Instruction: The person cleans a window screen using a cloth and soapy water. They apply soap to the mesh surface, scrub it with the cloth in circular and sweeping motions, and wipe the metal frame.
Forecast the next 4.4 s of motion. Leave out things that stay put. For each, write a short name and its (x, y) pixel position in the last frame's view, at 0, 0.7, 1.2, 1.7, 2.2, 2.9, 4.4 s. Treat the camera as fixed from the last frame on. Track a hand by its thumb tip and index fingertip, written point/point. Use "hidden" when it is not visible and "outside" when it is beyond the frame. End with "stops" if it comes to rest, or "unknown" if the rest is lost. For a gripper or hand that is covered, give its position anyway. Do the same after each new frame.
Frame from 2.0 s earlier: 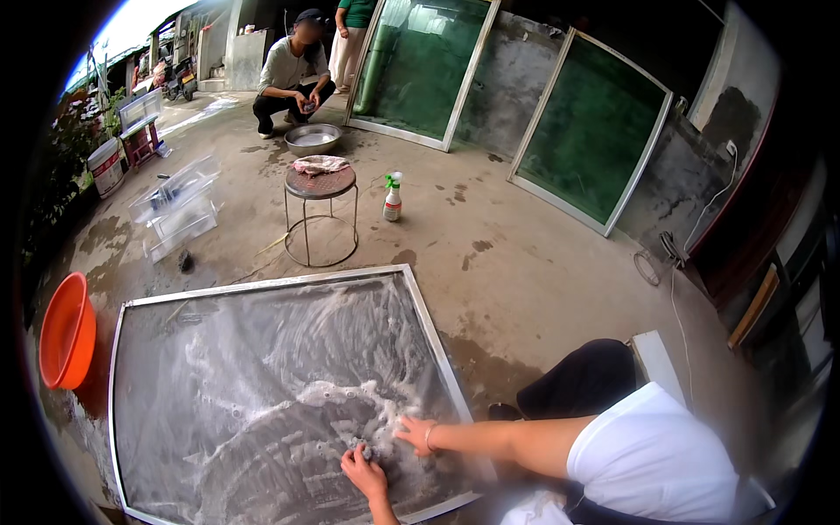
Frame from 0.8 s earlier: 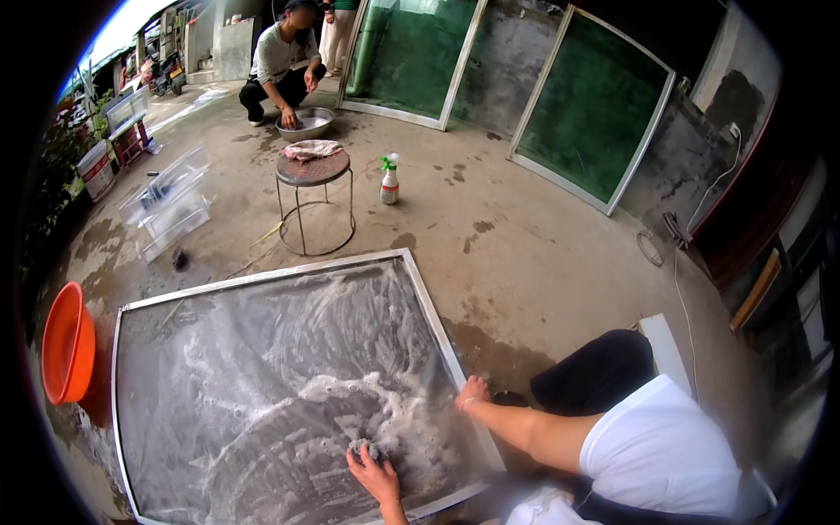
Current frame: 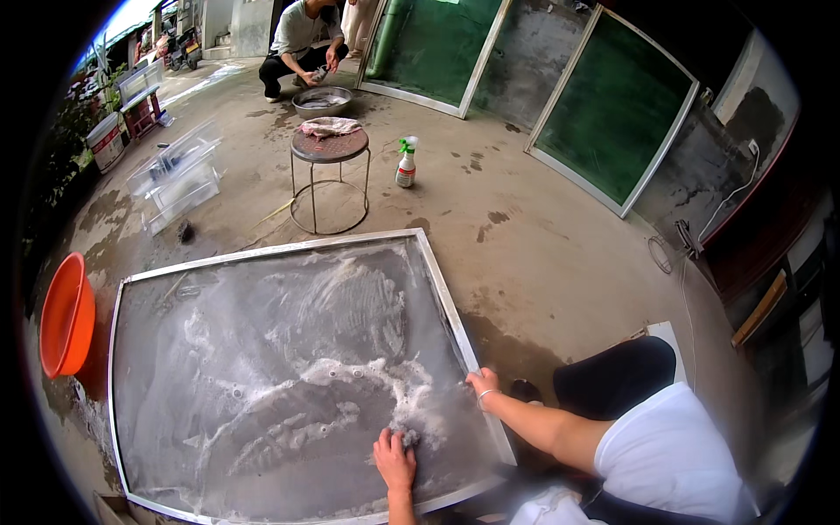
aluminum-framed window screen: (282, 367) (282, 369) (270, 377) (280, 359) (276, 361) (305, 400) (316, 397)
gray soapy scrubbing cloth: (402, 438) (338, 458) (280, 484) (346, 444) (253, 458) (328, 428) (508, 464)
left hand: (406, 447)/(400, 433) (344, 464)/(333, 455) (283, 487)/(273, 479) (348, 450)/(338, 441) (258, 463)/(244, 455) (329, 435)/(322, 421) (506, 469)/(506, 462)
right hand: (467, 375)/(470, 375) (459, 385)/(471, 378) (456, 383)/(472, 373) (461, 380)/(476, 371) (452, 354)/(464, 348) (468, 382)/(481, 373) (469, 366)/(472, 371)

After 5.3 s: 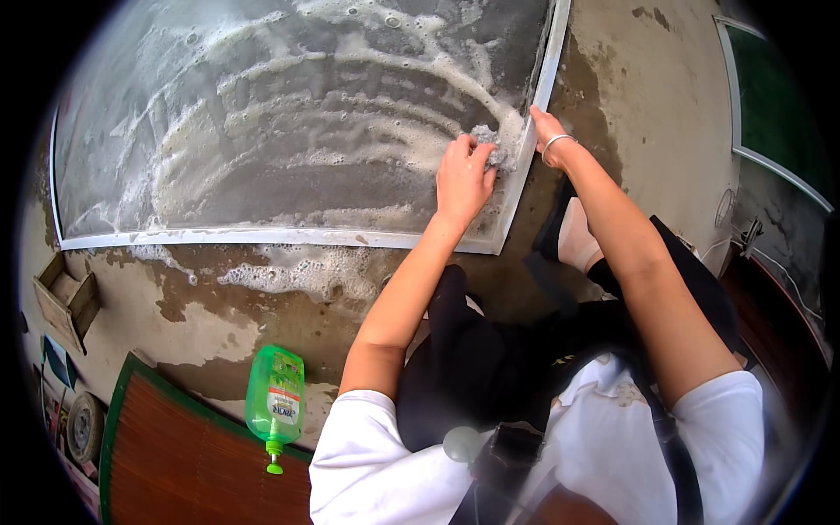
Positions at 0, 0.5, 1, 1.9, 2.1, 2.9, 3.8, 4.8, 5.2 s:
aluminum-framed window screen: (299, 55) (281, 60) (280, 32) (295, 41) (286, 38) (263, 26) (268, 9) (260, 22) (262, 18)
gray soapy scrubbing cloth: (487, 146) (246, 194) (441, 148) (234, 161) (210, 184) (371, 233) (316, 147) (232, 133) (264, 139)
left hand: (493, 170)/(495, 150) (244, 199)/(233, 187) (439, 165)/(442, 144) (238, 171)/(230, 155) (215, 192)/(202, 177) (372, 227)/(334, 204) (320, 139)/(296, 122) (240, 142)/(217, 128) (275, 150)/(256, 137)
right hand: (529, 101)/(529, 111) (526, 105)/(520, 114) (511, 112)/(523, 114) (538, 92)/(545, 95) (530, 80)/(529, 85) (493, 77)/(494, 77) (519, 86)/(521, 85) (492, 112)/(509, 109) (495, 113)/(515, 110)

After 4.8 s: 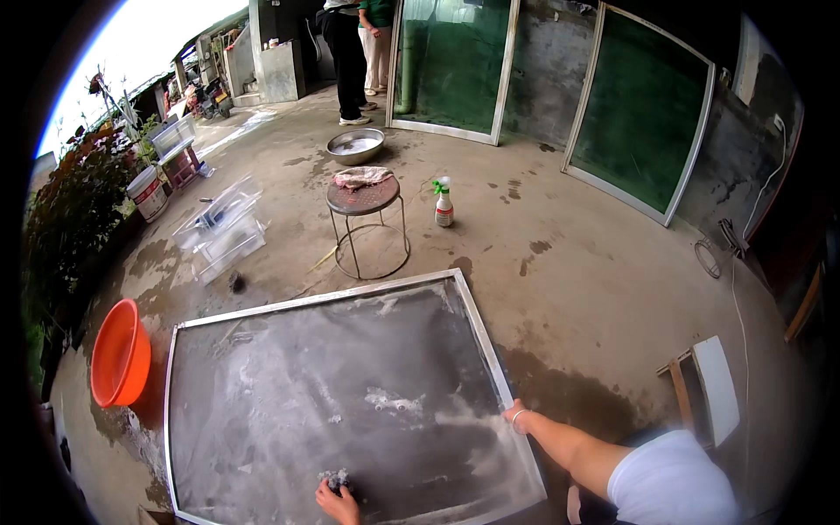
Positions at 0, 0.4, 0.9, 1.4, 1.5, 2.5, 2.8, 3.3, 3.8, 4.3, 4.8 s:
aluminum-framed window screen: (325, 409) (325, 406) (339, 419) (339, 433) (343, 434) (350, 432) (350, 422) (349, 409) (365, 398) (378, 404) (360, 421)
gray soapy scrubbing cloth: (336, 482) (361, 484) (373, 476) (450, 447) (403, 449) (358, 400) (441, 375) (413, 330) (332, 321) (479, 360) (447, 472)
left hand: (343, 487)/(325, 478) (370, 490)/(355, 483) (373, 482)/(366, 470) (452, 458)/(451, 448) (402, 457)/(399, 446) (357, 404)/(348, 395) (436, 382)/(437, 369) (411, 333)/(403, 323) (331, 317)/(323, 316) (473, 362)/(476, 354) (440, 480)/(443, 470)
right hand: (502, 413)/(512, 402) (503, 413)/(515, 401) (515, 402)/(524, 392) (511, 408)/(521, 400) (515, 408)/(526, 401) (512, 414)/(524, 405) (513, 420)/(525, 411) (507, 428)/(517, 415) (500, 434)/(510, 419) (504, 429)/(515, 414) (508, 419)/(519, 407)

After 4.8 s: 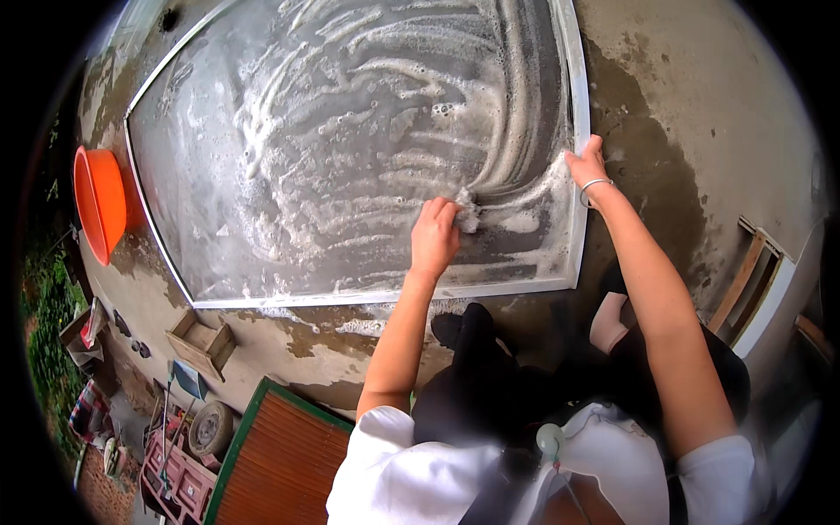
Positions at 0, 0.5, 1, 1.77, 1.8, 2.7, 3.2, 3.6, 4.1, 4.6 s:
aluminum-framed window screen: (348, 118) (335, 138) (317, 150) (326, 131) (323, 131) (310, 150) (303, 161) (289, 182) (304, 182) (307, 186)
gray soapy scrubbing cloth: (462, 211) (434, 234) (278, 290) (281, 264) (288, 263) (303, 283) (310, 288) (329, 281) (301, 276) (255, 287)
left hand: (450, 221)/(458, 208) (430, 247)/(429, 233) (274, 293)/(265, 286) (282, 273)/(272, 265) (287, 269)/(277, 260) (295, 285)/(287, 279) (303, 288)/(297, 281) (318, 280)/(312, 274) (301, 283)/(292, 271) (255, 295)/(251, 288)
right hand: (565, 147)/(584, 135) (571, 134)/(592, 124) (559, 129)/(570, 124) (584, 127)/(589, 127) (583, 129)/(588, 130) (603, 106)/(626, 111) (605, 105)/(626, 103) (389, 261)/(409, 275) (387, 260)/(388, 272) (390, 251)/(392, 271)

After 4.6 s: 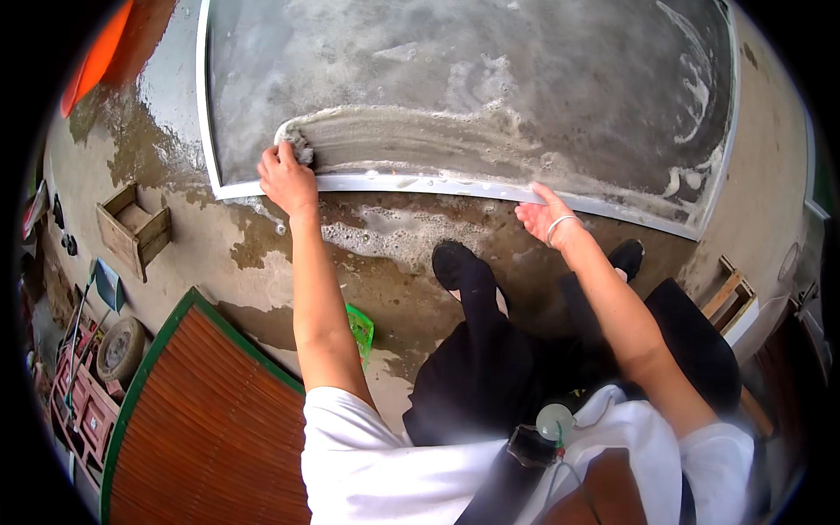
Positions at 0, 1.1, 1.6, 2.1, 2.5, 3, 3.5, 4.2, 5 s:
aluminum-framed window screen: (466, 52) (458, 53) (462, 51) (451, 44) (463, 12) (504, 2) (541, 22) (522, 14) (487, 5)
gray soapy scrubbing cloth: (297, 147) (520, 153) (335, 81) (223, 129) (463, 44) (485, 63) (753, 60) (753, 60) (423, 35)
left hand: (293, 158)/(293, 144) (504, 166)/(514, 162) (337, 86)/(328, 70) (225, 135)/(217, 123) (459, 60)/(471, 38) (473, 79)/(491, 58) (760, 140)/(796, 158) unknown
right hand: (535, 177)/(522, 200) (540, 179)/(529, 203) (545, 180)/(536, 204) (537, 184)/(528, 209) (511, 188)/(501, 205) (522, 182)/(511, 203) (540, 184)/(529, 203) (545, 181)/(532, 202) (535, 182)/(522, 203)

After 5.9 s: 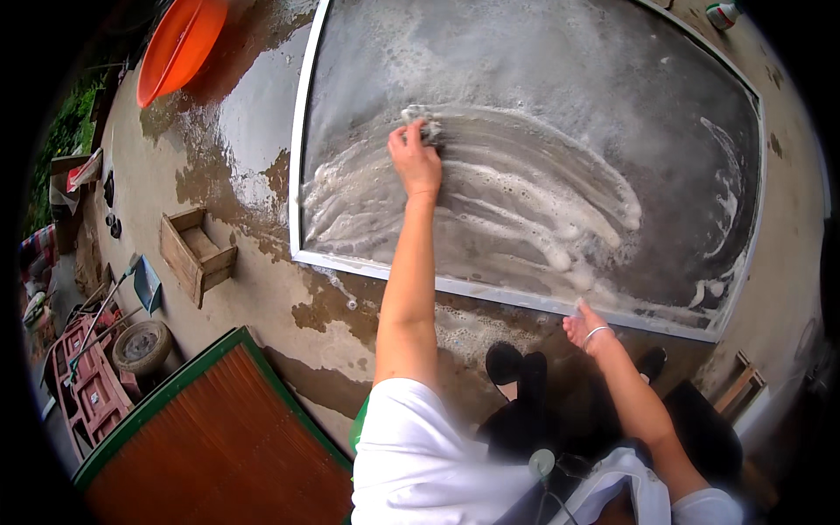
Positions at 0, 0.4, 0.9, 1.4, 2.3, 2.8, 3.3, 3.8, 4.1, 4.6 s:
aluminum-framed window screen: (532, 138) (529, 155) (520, 159) (525, 173) (549, 122) (559, 126) (567, 128) (561, 127) stops
gray soapy scrubbing cloth: (425, 130) (384, 224) (342, 248) (513, 276) (572, 263) (592, 269) (593, 276) (593, 278) (587, 279) (586, 278)
left hand: (422, 143)/(422, 119) (386, 232)/(376, 218) (340, 249)/(336, 235) (505, 282)/(517, 274) (564, 267)/(579, 252) (578, 279)/(588, 262) (586, 283)/(595, 264) (584, 284)/(592, 258) (573, 281)/(576, 257) (569, 287)/(573, 265)
right hand: (580, 295)/(566, 315) (582, 295)/(570, 316) (581, 290)/(570, 311) (580, 289)/(567, 311) (595, 287)/(563, 306) (615, 253)/(582, 263) (605, 260)/(585, 260) (601, 261)/(595, 256) stops

